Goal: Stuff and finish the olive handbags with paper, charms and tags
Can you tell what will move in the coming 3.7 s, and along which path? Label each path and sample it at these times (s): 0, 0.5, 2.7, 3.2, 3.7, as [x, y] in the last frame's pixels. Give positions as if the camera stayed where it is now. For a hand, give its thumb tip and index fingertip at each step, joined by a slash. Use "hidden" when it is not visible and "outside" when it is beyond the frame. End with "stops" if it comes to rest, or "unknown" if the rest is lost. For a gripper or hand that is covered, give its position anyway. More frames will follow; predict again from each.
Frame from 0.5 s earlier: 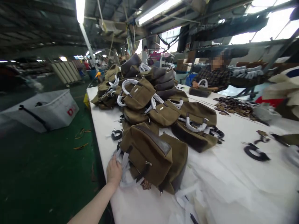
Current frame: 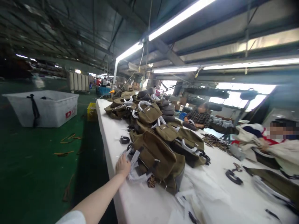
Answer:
olive handbag with white-wrapped handles: [153, 156] [151, 155] [153, 155] [152, 155] outside
left hand: [127, 160]/[126, 153] [127, 176]/[128, 166] [128, 181]/[132, 173] [131, 162]/[133, 160] [125, 200]/[125, 197]

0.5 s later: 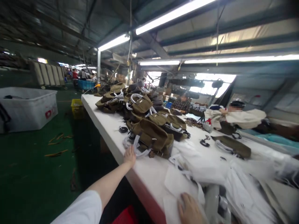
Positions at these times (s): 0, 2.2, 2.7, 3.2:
olive handbag with white-wrapped handles: [149, 135] [150, 135] [151, 134] [123, 182]
left hand: [134, 153]/[132, 146] [135, 156]/[137, 151] [137, 141]/[138, 139] [153, 140]/[151, 141]

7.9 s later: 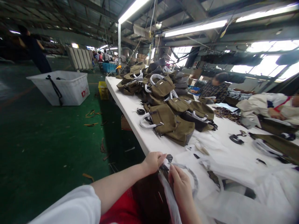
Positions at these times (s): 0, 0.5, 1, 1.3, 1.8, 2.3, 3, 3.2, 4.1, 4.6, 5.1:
olive handbag with white-wrapped handles: [152, 199] [152, 199] [152, 199] [152, 199] [152, 199] [152, 199] [152, 199] [152, 199] [152, 199] [152, 199] [171, 198]
coiled dark shoulder strap: [167, 163] [168, 161] [170, 156] [171, 157] [173, 161] [179, 166] [177, 166] [174, 166] [171, 177] [171, 173] [169, 146]
left hand: [167, 154]/[162, 163] [172, 171]/[166, 164] [165, 146]/[163, 155] [166, 148]/[164, 158] [166, 154]/[162, 158] [166, 158]/[161, 163] [165, 151]/[168, 161] [164, 149]/[166, 162] [173, 155]/[157, 164] [174, 149]/[167, 161] [168, 141]/[164, 145]

